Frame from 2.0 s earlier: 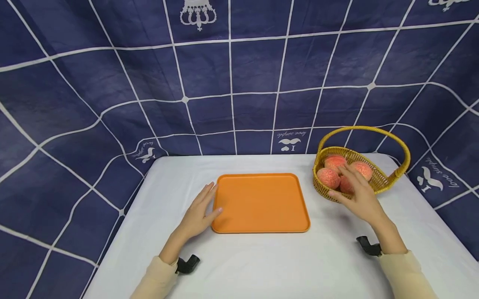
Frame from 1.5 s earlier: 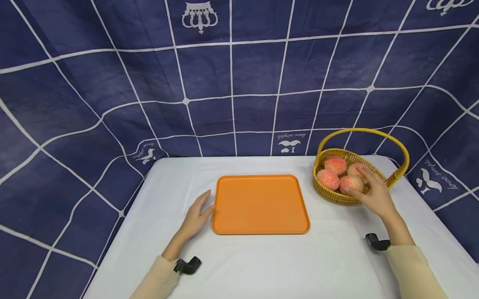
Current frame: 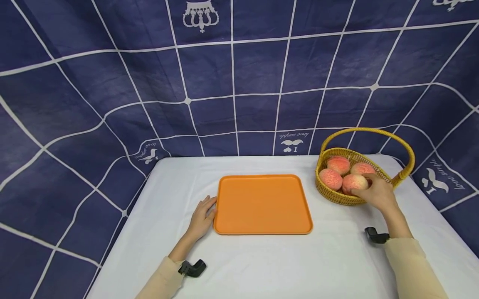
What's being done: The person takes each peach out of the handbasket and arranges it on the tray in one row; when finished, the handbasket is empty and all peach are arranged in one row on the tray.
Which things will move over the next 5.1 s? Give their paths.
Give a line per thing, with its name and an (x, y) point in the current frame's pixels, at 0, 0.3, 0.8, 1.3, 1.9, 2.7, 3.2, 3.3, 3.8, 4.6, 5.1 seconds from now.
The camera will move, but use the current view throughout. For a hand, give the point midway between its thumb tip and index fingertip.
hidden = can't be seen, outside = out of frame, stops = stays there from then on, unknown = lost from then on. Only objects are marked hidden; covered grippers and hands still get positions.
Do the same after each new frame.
pink and yellow peach: (355, 184) (358, 182) (327, 176) (268, 179) (233, 192) (227, 194) (224, 192) (224, 192) (224, 191) (224, 196) (225, 195)
right hand: (360, 183) (363, 180) (330, 177) (269, 179) (230, 193) (225, 194) (223, 194) (223, 194) (220, 192) (225, 190) (229, 191)

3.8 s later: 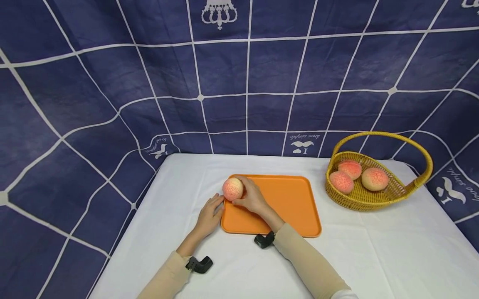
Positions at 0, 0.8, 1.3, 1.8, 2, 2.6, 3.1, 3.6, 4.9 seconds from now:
right hand: (229, 190) (235, 189) (238, 190) (240, 191) (241, 190) (282, 181) (340, 168) (346, 172) (348, 174)

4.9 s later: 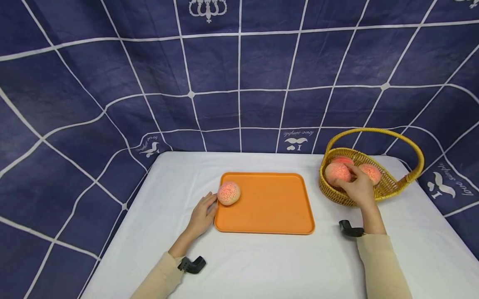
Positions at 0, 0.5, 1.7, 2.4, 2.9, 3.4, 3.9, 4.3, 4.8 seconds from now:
pink and yellow peach: (337, 174) (330, 171) (254, 194) stops
right hand: (341, 171) (332, 168) (251, 191) (251, 194) (252, 194) (265, 186) (337, 169) (376, 163) (372, 169)

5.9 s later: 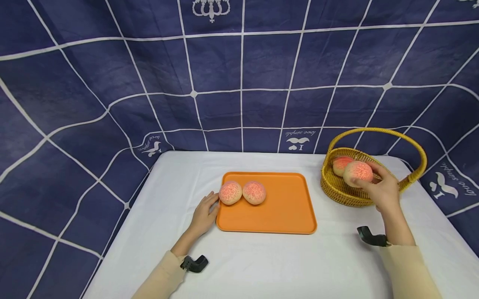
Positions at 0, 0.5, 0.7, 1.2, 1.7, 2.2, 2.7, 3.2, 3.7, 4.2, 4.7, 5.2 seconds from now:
pink and yellow peach: (358, 174) (322, 176) (306, 178) (282, 188) (279, 193) stops
right hand: (363, 170) (324, 174) (307, 176) (281, 186) (277, 191) (275, 192) (276, 193) (313, 171) (356, 155) (351, 159) (347, 162) (352, 161)

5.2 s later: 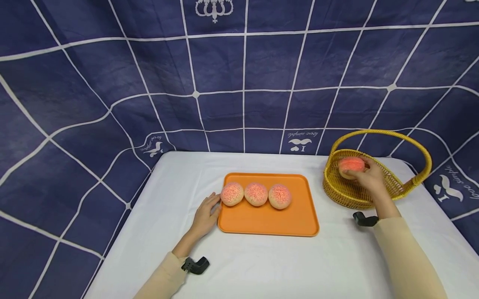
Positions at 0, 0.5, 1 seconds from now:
pink and yellow peach: (351, 168) (340, 176) (314, 188)
right hand: (356, 163) (343, 175) (315, 187)

